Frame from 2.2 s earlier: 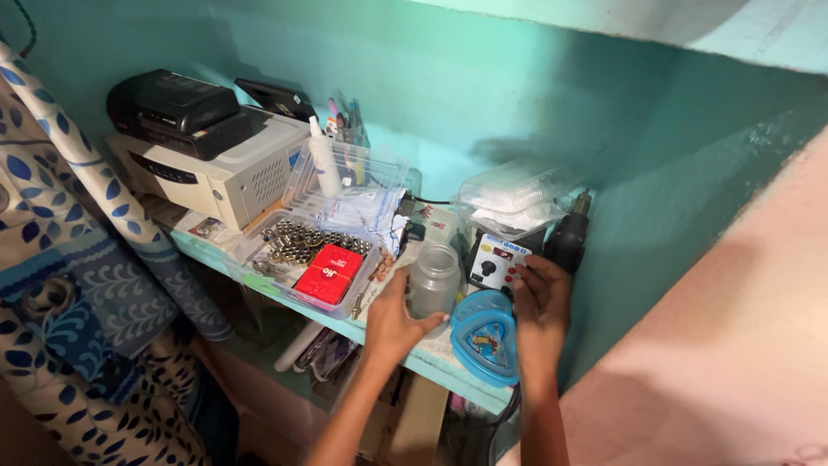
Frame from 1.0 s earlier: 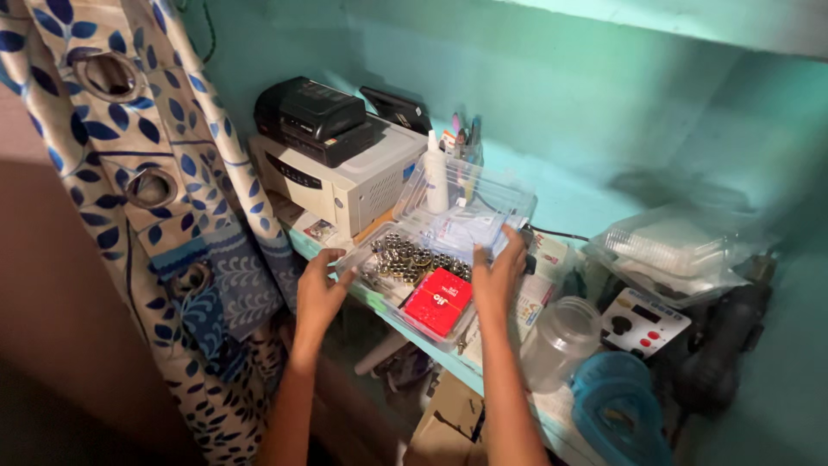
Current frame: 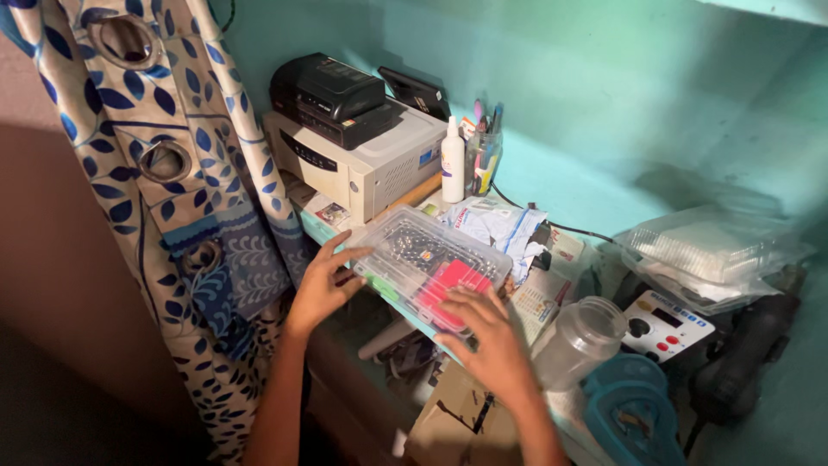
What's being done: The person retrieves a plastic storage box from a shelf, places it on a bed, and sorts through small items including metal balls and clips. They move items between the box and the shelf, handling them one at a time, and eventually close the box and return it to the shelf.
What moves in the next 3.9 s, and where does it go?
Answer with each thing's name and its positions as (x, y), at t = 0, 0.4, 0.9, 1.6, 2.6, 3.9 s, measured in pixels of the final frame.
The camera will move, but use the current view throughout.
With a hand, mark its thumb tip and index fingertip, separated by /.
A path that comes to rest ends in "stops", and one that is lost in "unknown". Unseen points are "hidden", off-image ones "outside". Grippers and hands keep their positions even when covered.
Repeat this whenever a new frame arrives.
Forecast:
clear plastic storage box with hinged lid: (427, 265) (428, 269) (431, 268) (432, 269) (430, 271) (412, 276)
left hand: (361, 283)/(367, 252) (408, 324)/(414, 281) (427, 326)/(433, 287) (434, 333)/(444, 304) (402, 299)/(418, 263) (357, 299)/(354, 262)
right hand: (435, 338)/(441, 305) (448, 355)/(443, 302) (460, 342)/(478, 288) (449, 340)/(472, 296) (464, 334)/(482, 293) (470, 289)/(505, 243)

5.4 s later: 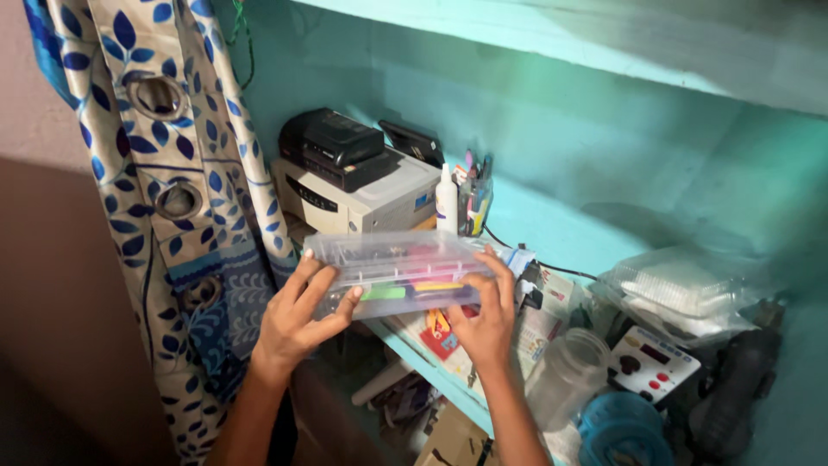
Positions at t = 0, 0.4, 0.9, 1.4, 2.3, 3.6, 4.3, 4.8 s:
clear plastic storage box with hinged lid: (399, 273) (348, 128) (326, 108) stops
crumpled white and blue plastic bag: (515, 265) (515, 265) (515, 265) (515, 265) (515, 265) (475, 254) (430, 229) (442, 238)
orange clothespin: hidden (424, 301) (424, 301) (424, 301) (424, 301) hidden (390, 222) (396, 237)
left hand: (342, 295)/(356, 292) (318, 163)/(332, 153) (307, 127)/(318, 114) (314, 137)/(329, 117) (423, 290)/(435, 268) (473, 275)/(491, 256) (393, 229)/(397, 208) (423, 247)/(415, 231)
right hand: (455, 299)/(467, 280) (413, 152)/(427, 125) (380, 124)/(375, 86) (394, 135)/(385, 85) (460, 255)/(460, 220) (480, 347)/(462, 319) (470, 292)/(475, 270) (492, 232)/(486, 235)

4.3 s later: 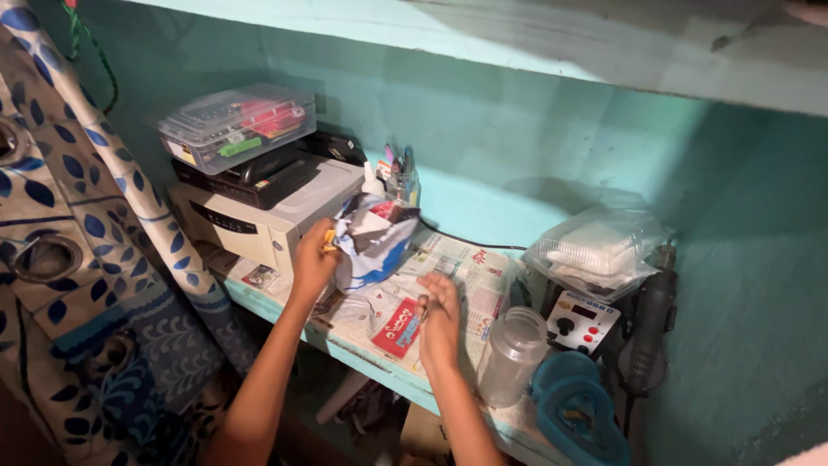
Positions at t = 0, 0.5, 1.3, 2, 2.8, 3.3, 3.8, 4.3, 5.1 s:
crumpled white and blue plastic bag: (375, 241) (388, 249) (382, 268) (395, 386) outside outside outside hidden hidden
orange clothespin: (330, 239) (339, 260) (334, 232) (317, 357) outside outside outside outside outside
left hand: (335, 248)/(335, 224) (370, 268)/(358, 250) (348, 246)/(346, 230) (347, 361)/(342, 346) outside outside outside outside outside
right hand: (428, 299)/(430, 275) (441, 232)/(435, 235) (404, 273)/(416, 253) (423, 349)/(439, 340) outside outside outside unknown

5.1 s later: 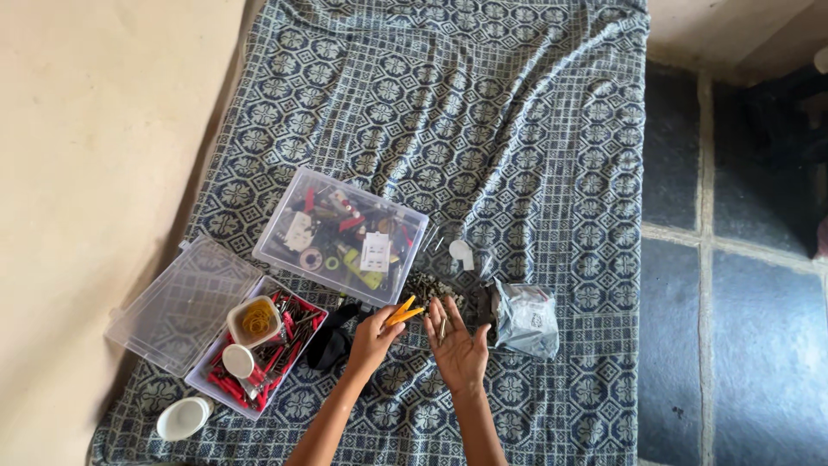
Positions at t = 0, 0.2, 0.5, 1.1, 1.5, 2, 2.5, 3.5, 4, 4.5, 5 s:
orange clothespin: (404, 312) (381, 319) (363, 326) (403, 328) (457, 310) (460, 311) (426, 323) hidden hidden hidden hidden
small metal key: (442, 329) (420, 317) (377, 345) (417, 324) (440, 312) hidden hidden hidden hidden hidden hidden
left hand: (402, 324)/(402, 307) (381, 331)/(377, 321) (357, 338)/(352, 328) (356, 354)/(353, 345) (374, 359)/(375, 356) (382, 364)/(383, 362) (383, 369)/(371, 347) unknown
right hand: (492, 321)/(446, 299) (466, 308)/(424, 289) (379, 338)/(375, 312) (416, 324)/(403, 323) (463, 302)/(447, 294) (467, 302)/(452, 296) (452, 319)/(433, 302) unknown

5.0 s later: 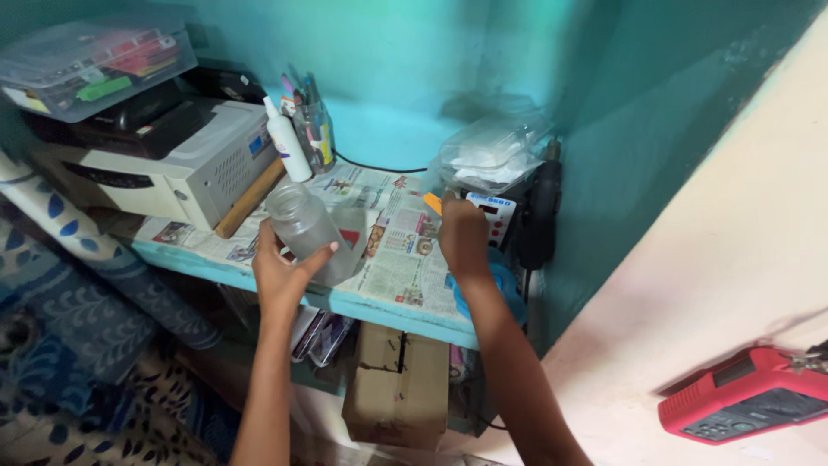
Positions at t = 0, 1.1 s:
orange clothespin: (433, 203) (415, 241)
clear plastic jar: (310, 234) (377, 255)
left hand: (335, 246)/(294, 217) (395, 267)/(366, 231)
right hand: (451, 216)/(447, 210) (436, 244)/(419, 238)

